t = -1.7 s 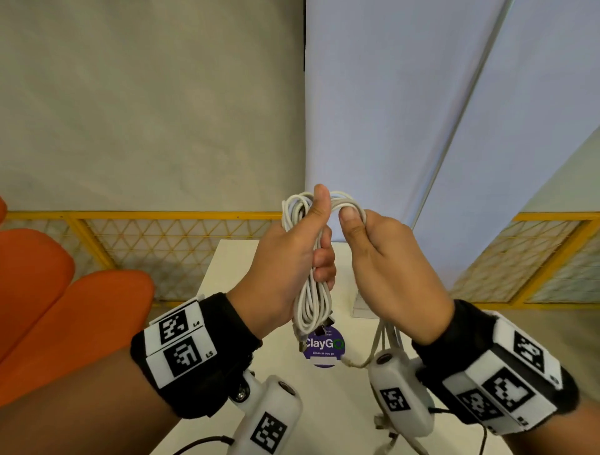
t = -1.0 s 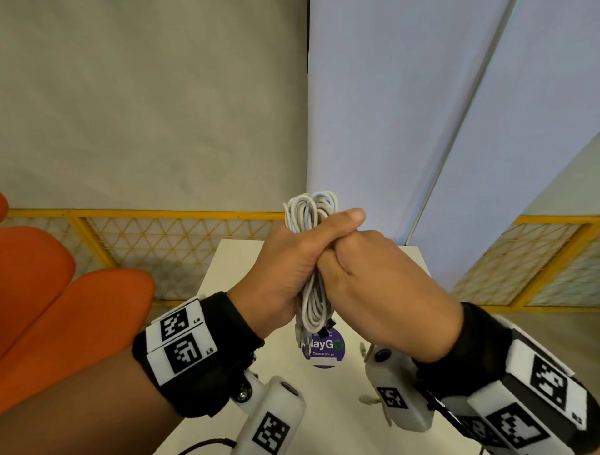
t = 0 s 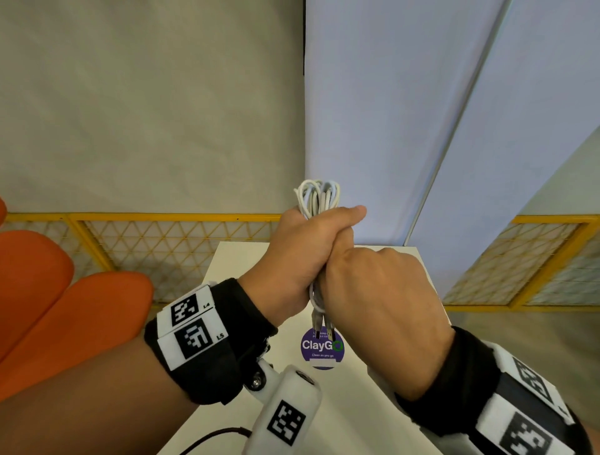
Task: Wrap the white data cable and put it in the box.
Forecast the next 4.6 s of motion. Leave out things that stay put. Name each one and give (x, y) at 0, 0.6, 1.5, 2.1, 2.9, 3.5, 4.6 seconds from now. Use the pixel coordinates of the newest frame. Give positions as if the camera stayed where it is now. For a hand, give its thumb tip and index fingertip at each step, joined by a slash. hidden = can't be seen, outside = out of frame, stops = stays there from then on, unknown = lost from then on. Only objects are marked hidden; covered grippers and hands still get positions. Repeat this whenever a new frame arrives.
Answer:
bundle of white data cables: (318, 246) (307, 202) (289, 193) (335, 236) (322, 243) (328, 226) (304, 184)
left hand: (366, 211)/(338, 225) (340, 157)/(328, 181) (324, 174)/(306, 175) (382, 200)/(375, 224) (357, 197)/(333, 203) (358, 162)/(334, 185) (344, 171)/(333, 183)
right hand: (365, 243)/(351, 275) (326, 247)/(331, 264) (353, 341)/(346, 278) (307, 282)/(306, 244) (305, 299)/(323, 293) (310, 283)/(327, 276) (313, 276)/(321, 299)

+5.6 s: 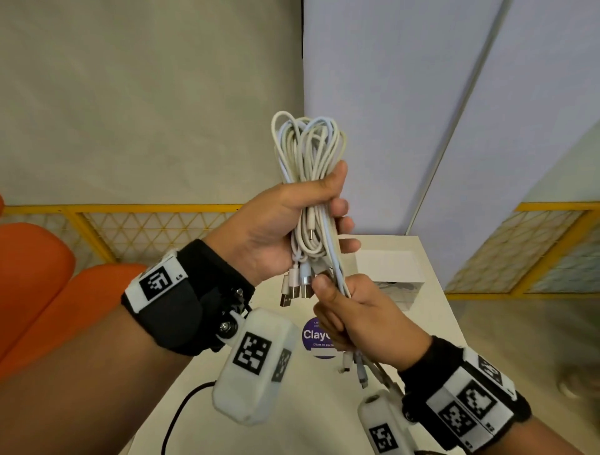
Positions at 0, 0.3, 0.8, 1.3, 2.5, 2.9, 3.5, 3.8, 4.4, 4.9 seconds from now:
bundle of white data cables: (312, 192) (317, 203) (315, 264) (322, 290) (303, 324) (318, 347) (333, 318) (334, 310) (338, 312) (330, 321)
left hand: (350, 171)/(338, 196) (371, 208)/(350, 216) (357, 311)/(320, 290) (345, 335)/(319, 290) (332, 336)/(309, 326) (345, 371)/(323, 354) (346, 360)/(338, 331) (344, 356)/(357, 329) (356, 375)/(361, 344) (334, 380)/(345, 353)
right hand: (314, 276)/(349, 322) (310, 308)/(361, 329) (348, 335)/(396, 338) (363, 320)/(393, 334) (366, 314)/(326, 227) (337, 293)/(329, 302) (339, 280)/(341, 282) (338, 274)/(327, 270) (338, 288)/(334, 274) (336, 292)/(334, 285)

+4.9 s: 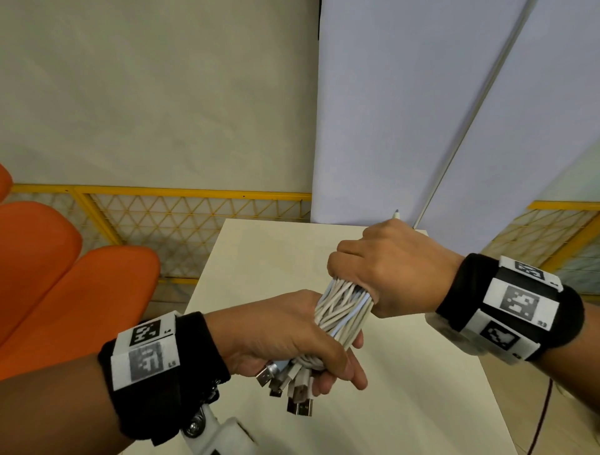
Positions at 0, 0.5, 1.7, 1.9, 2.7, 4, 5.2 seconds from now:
bundle of white data cables: (341, 311) (334, 312) (317, 276) (321, 260) (319, 243) (346, 242) (341, 259)
left hand: (345, 370)/(357, 344) (370, 329)/(360, 332) (353, 277)/(340, 275) (362, 250)/(348, 251) (355, 259)/(335, 238) (370, 248)/(363, 238) (366, 263)/(367, 251)
right hand: (348, 282)/(346, 275) (349, 267)/(345, 261) (366, 264)/(387, 261) (369, 233)/(390, 245) (394, 242)/(409, 235) (385, 190)/(371, 220) (387, 225)/(362, 193)

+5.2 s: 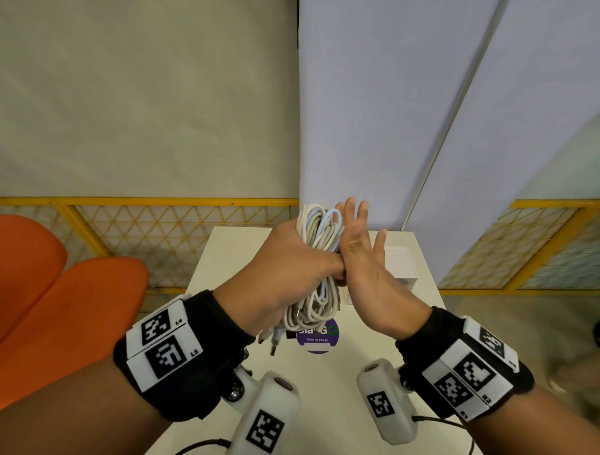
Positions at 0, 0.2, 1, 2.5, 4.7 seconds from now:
bundle of white data cables: (317, 265) (294, 266) (309, 312) (324, 292) (240, 380)
left hand: (342, 269)/(343, 257) (329, 267)/(334, 245) (365, 319)/(354, 322) (336, 318)/(332, 305) (265, 410)/(256, 391)
right hand: (355, 232)/(338, 199) (343, 220)/(345, 182) (349, 298)/(342, 272) (361, 303)/(325, 247) (380, 317)/(383, 305)

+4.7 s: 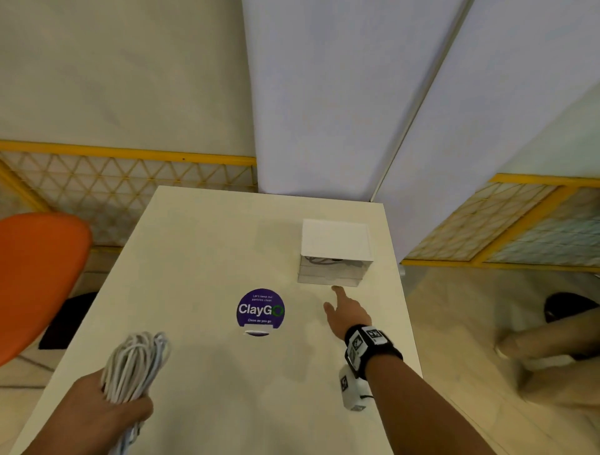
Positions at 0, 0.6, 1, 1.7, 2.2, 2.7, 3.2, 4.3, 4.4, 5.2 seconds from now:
bundle of white data cables: (129, 385) (139, 365) (145, 360) (165, 370) (235, 361) (292, 360) (350, 283) (322, 288) (320, 289) (315, 292)
clear plastic box drawer: (330, 277) (326, 280) (328, 285) (325, 293) (323, 291) (323, 291) (323, 291) (334, 295) (334, 296) (331, 300)
left hand: (156, 421)/(152, 396) (146, 398)/(145, 377) (157, 389)/(153, 359) (178, 398)/(173, 380) (242, 389)/(260, 356) (314, 386)/(311, 336) (302, 334)/(297, 325) (299, 303)/(292, 311) (297, 305)/(293, 312) (289, 312)/(289, 317)
right hand: (326, 301)/(333, 286) (320, 292)/(329, 282) (320, 306)/(330, 298) (314, 320)/(327, 307) (211, 364)/(209, 335) (274, 352)/(275, 324) (336, 285)/(344, 276) (323, 303)/(327, 292) (324, 295)/(326, 289) (320, 292)/(324, 293)

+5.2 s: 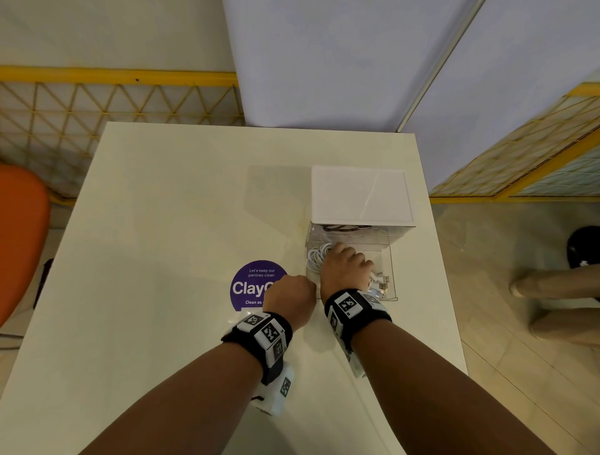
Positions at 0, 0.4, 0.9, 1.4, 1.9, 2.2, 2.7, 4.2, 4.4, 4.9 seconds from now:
bundle of white data cables: (330, 263) (331, 264) (334, 262) (334, 264) (333, 262) (334, 262) (337, 271) (346, 260) stops
left hand: (297, 290)/(297, 294) (310, 280)/(304, 287) (316, 265)/(301, 287) (320, 268)/(298, 290) (330, 260)/(312, 255) (328, 268)/(314, 259) (327, 271)/(310, 258) (336, 308)/(334, 255) (319, 293)/(332, 252) (319, 291)/(330, 251)
right hand: (336, 263)/(341, 263) (328, 267)/(345, 256) (320, 267)/(343, 253) (335, 278)/(343, 251) (326, 282)/(343, 252) (331, 269)/(341, 245) (333, 300)/(344, 264) (342, 305)/(341, 267) (351, 299)/(342, 268) (359, 295)/(342, 264)

